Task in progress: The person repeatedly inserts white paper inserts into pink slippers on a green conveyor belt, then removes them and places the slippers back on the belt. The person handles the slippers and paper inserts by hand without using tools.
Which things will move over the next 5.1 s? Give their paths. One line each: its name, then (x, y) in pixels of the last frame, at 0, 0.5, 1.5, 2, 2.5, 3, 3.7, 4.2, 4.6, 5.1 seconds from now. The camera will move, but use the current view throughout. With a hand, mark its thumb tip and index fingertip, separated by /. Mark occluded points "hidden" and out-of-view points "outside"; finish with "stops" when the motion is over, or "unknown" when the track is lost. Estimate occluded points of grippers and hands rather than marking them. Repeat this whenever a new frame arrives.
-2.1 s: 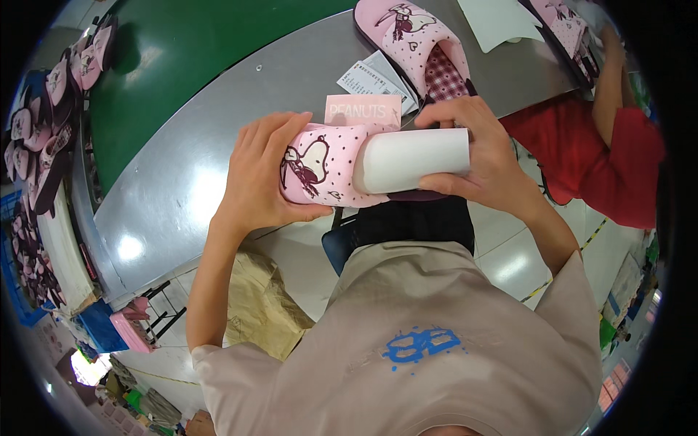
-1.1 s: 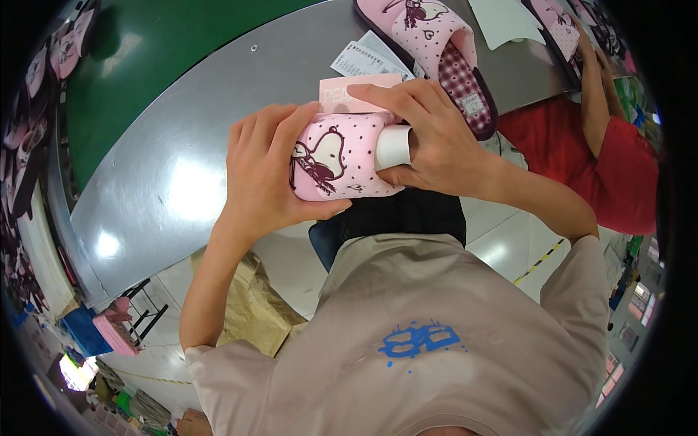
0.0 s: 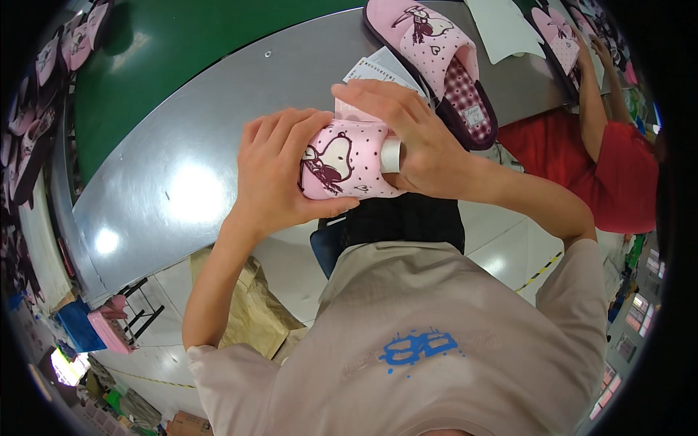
pink Snoopy slipper: (354, 160) (356, 161) (369, 151) (376, 145) (368, 139) (377, 106) (380, 123) (368, 136) (369, 132) (325, 94)
white paper insert: hidden hidden hidden hidden hidden hidden (474, 24) (480, 24) (484, 23) (472, 40)
left hand: (349, 197)/(329, 117) (351, 190)/(326, 117) (254, 91)/(263, 76) (294, 96)/(296, 75) (340, 137)/(335, 101) (332, 94)/(334, 74) (372, 98)/(382, 80) (357, 119)/(377, 109) (368, 117)/(381, 100) (414, 125)/(382, 4)
right hand: (375, 154)/(343, 101) (352, 166)/(321, 118) (373, 185)/(381, 171) (371, 204)/(344, 160) (324, 177)/(319, 144) (387, 98)/(374, 125) (459, 33)/(475, 19) (474, 33)/(478, 22) (492, 38)/(485, 29) (506, 179)/(507, 118)

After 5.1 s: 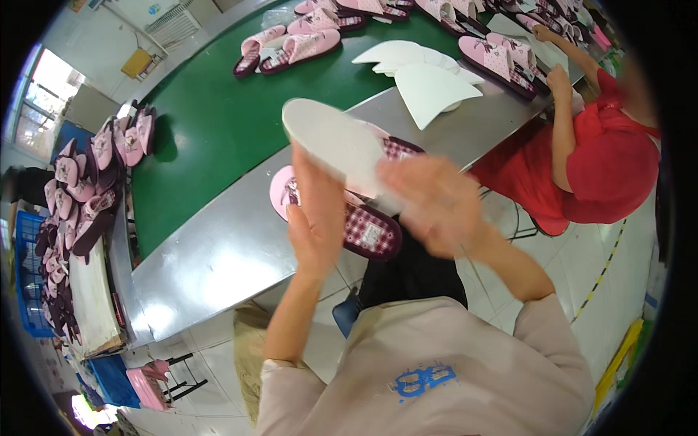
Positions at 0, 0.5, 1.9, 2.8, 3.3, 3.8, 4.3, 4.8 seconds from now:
white paper insert: (336, 144) (350, 176) (372, 236) (341, 260) (341, 268) (342, 247) (319, 237) (408, 189)
white paper insert: hidden hidden (384, 221) (347, 246) (381, 200) (395, 176) (438, 70) (429, 74)
left hand: (293, 207)/(300, 138) (330, 195)/(338, 183) (382, 273)/(355, 152) (367, 304)/(293, 181) (328, 274)/(291, 194) (320, 236)/(277, 193) (266, 229)/(246, 200) (350, 175)/(329, 145)
right hand: (402, 218)/(383, 178) (374, 216)/(392, 131) (373, 298)/(360, 195) (371, 302)/(343, 236) (411, 215)/(397, 200) (435, 181)/(421, 171) (475, 77)/(484, 63) (440, 198)/(433, 169)

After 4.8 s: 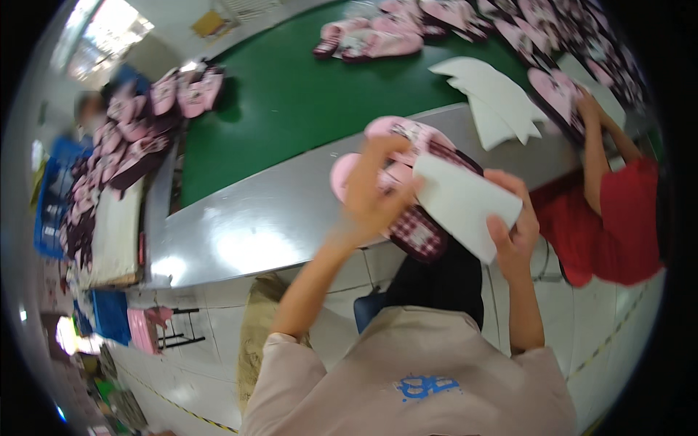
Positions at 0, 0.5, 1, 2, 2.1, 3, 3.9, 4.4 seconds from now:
pink Snoopy slipper: (425, 144) (414, 149) (414, 159) (411, 160) (411, 160) (410, 160) (411, 155) (414, 155)
white paper insert: (464, 202) (461, 168) (466, 174) (433, 153) (433, 152) (435, 157) (436, 147) hidden
left hand: (414, 175)/(401, 143) (398, 116)/(391, 120) (386, 121)/(373, 127) (391, 118)/(381, 136) (391, 119)/(381, 137) (381, 118)/(373, 141) (383, 118)/(377, 134) (384, 120)/(374, 139)
right hand: (489, 217)/(488, 189) (472, 174)/(478, 159) (477, 179)/(481, 169) (423, 163)/(424, 148) (422, 163)/(423, 147) (423, 168)/(420, 157) (425, 160)/(425, 151) (431, 160)/(428, 153)

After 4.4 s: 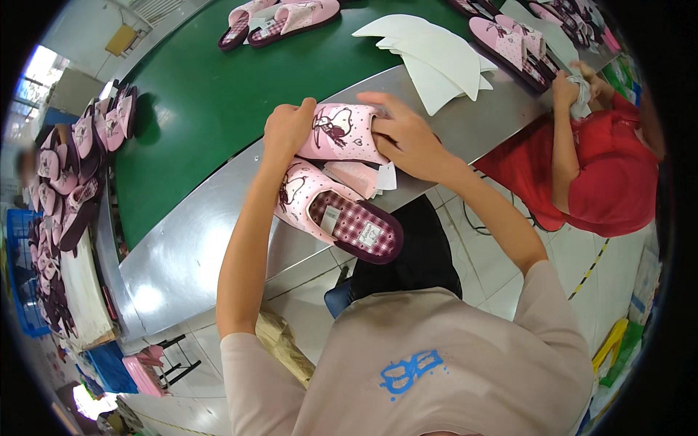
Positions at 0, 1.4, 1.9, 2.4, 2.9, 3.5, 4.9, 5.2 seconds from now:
pink Snoopy slipper: (334, 214) (333, 208) outside outside outside outside hidden hidden
pink Snoopy slipper: (351, 133) (367, 140) outside outside outside hidden hidden hidden
white paper insert: (445, 57) (445, 57) (445, 57) (445, 57) (445, 57) (445, 57) (373, 254) (366, 277)
pink Snoopy slipper: (294, 21) (294, 21) (294, 21) (296, 18) (302, 104) (323, 217) (369, 128) (369, 128)
pink Snoopy slipper: (241, 24) (241, 24) (241, 24) (241, 24) (245, 148) (370, 272) (350, 203) (350, 203)
left hand: (310, 100)/(304, 123) (297, 95)/(298, 101) (199, 237)/(203, 230) (212, 256)/(215, 254) (220, 261)/(200, 248) (310, 206)/(286, 176) (384, 325)/(299, 192) (368, 345)/(278, 223)
right hand: (372, 138)/(367, 129) (353, 203)/(361, 161) outside (308, 35)/(294, 23) (345, 106)/(340, 96) (386, 166)/(389, 161) (430, 244)/(424, 268) (430, 274)/(402, 276)

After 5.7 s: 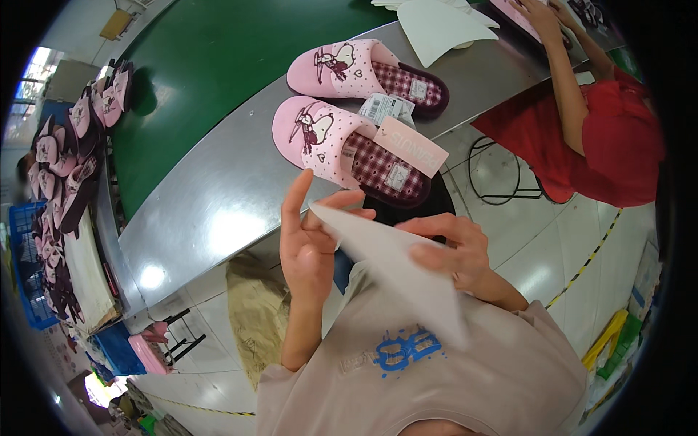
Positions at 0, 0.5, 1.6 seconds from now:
white paper insert: (398, 267) (375, 245) (352, 137)
pink Snoopy slipper: (349, 150) (349, 150) (335, 145)
left hand: (314, 259)/(302, 170) (360, 277)/(290, 175) (314, 116)/(324, 107)
right hand: (402, 262)/(397, 247) (423, 264)/(409, 224) (350, 144)/(357, 138)

